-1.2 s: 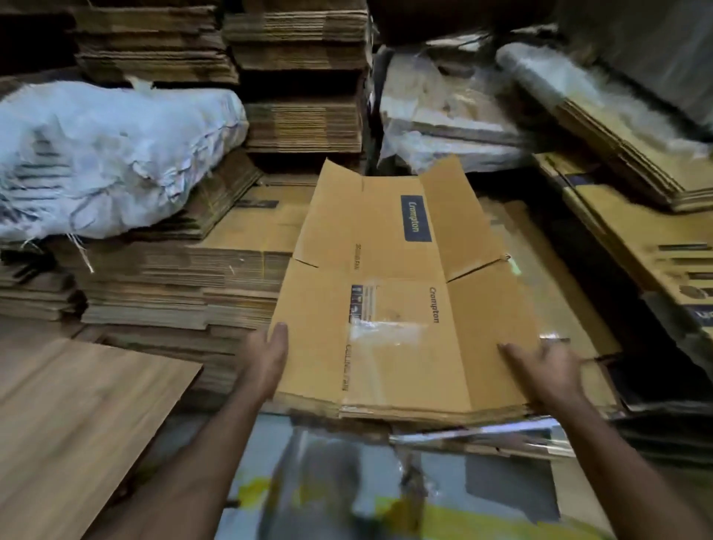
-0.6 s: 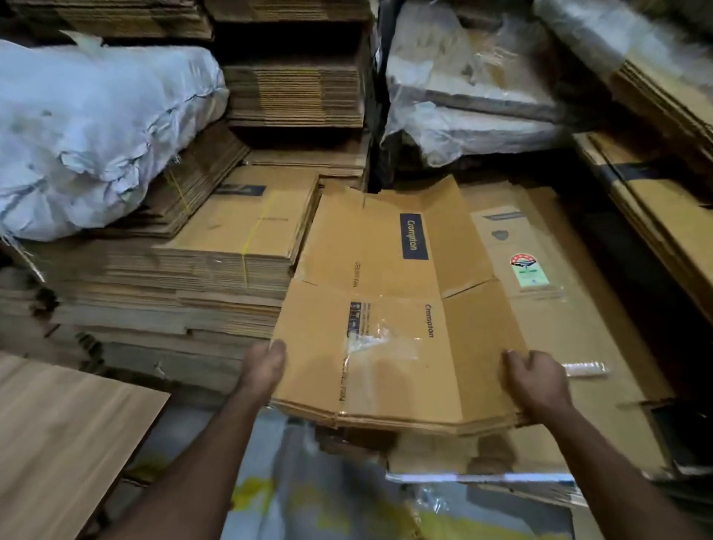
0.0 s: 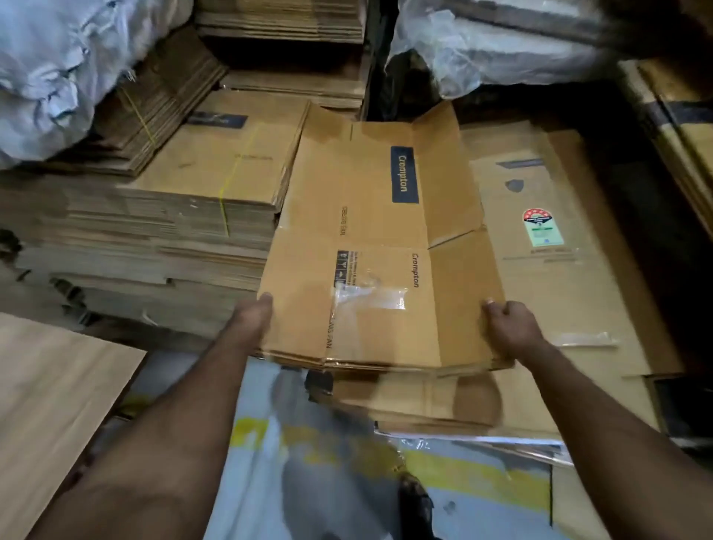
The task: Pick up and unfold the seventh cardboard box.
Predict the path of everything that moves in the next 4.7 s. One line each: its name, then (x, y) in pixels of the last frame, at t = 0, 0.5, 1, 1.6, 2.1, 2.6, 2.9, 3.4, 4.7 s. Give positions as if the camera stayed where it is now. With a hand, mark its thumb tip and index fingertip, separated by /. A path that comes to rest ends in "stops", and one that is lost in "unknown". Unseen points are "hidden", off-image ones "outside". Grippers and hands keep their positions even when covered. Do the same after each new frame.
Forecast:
stack of flattened Crompton cardboard boxes: (381, 247) (381, 254) (384, 253) (363, 276) (363, 276) (363, 276) hidden hidden hidden
left hand: (269, 294)/(271, 309) (301, 383)/(270, 315) (311, 340)/(275, 335) (286, 367)/(268, 327) (228, 534)/(158, 454) outside unknown
right hand: (490, 299)/(496, 322) (463, 392)/(484, 327) (474, 380)/(481, 325) (460, 370)/(490, 317) (375, 459)/(389, 378) outside outside outside outside

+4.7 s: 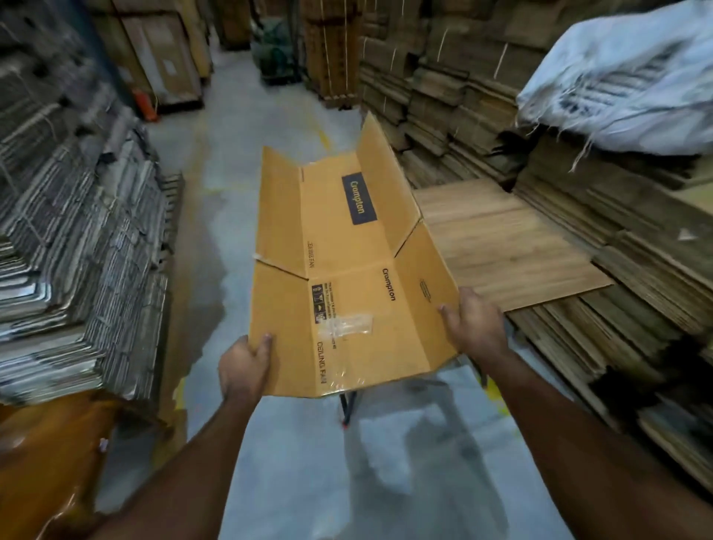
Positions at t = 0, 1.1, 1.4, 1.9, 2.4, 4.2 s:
flattened Crompton cardboard box: (350, 271) outside outside outside outside outside
left hand: (266, 334)/(255, 353) outside outside outside outside outside
right hand: (441, 304)/(458, 305) outside outside outside outside outside

